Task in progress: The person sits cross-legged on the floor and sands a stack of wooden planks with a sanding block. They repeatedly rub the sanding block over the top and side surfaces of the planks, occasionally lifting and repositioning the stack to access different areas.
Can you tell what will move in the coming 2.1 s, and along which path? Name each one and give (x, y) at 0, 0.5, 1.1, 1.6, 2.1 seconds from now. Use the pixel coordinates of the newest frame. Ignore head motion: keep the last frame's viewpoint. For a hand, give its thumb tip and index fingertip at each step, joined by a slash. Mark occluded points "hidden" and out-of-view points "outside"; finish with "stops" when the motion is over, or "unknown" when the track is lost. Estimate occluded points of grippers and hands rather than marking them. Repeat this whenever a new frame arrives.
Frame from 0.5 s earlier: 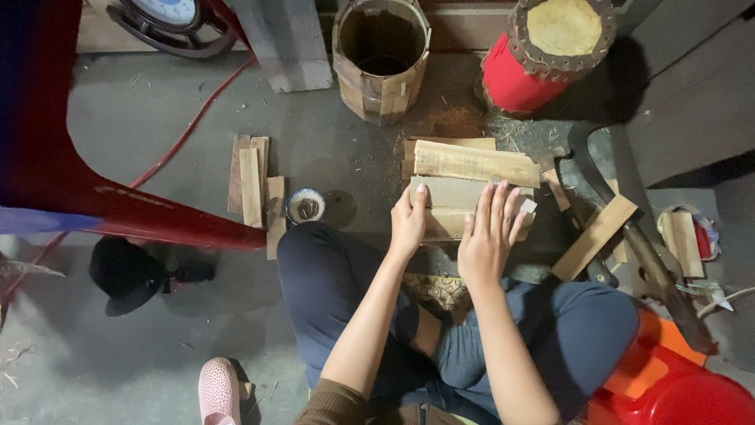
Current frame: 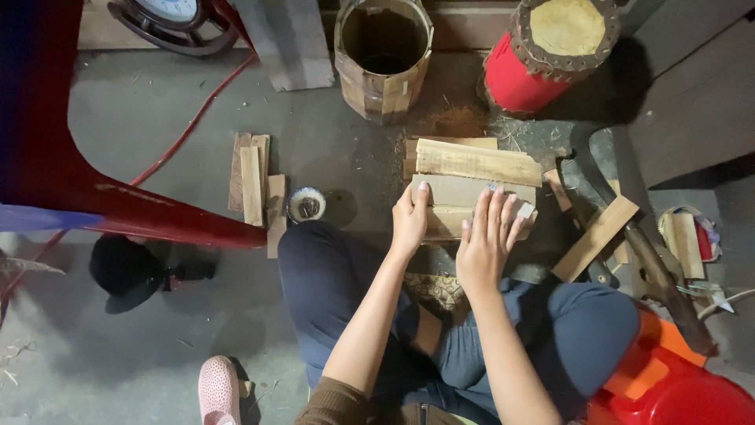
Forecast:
pale sanding block: (518, 209) (518, 210) (521, 208) (528, 209) (533, 211)
left hand: (424, 186)/(421, 184) (425, 186)/(422, 182) (427, 184)/(424, 180) (427, 187)/(423, 184) (407, 197)/(392, 176)

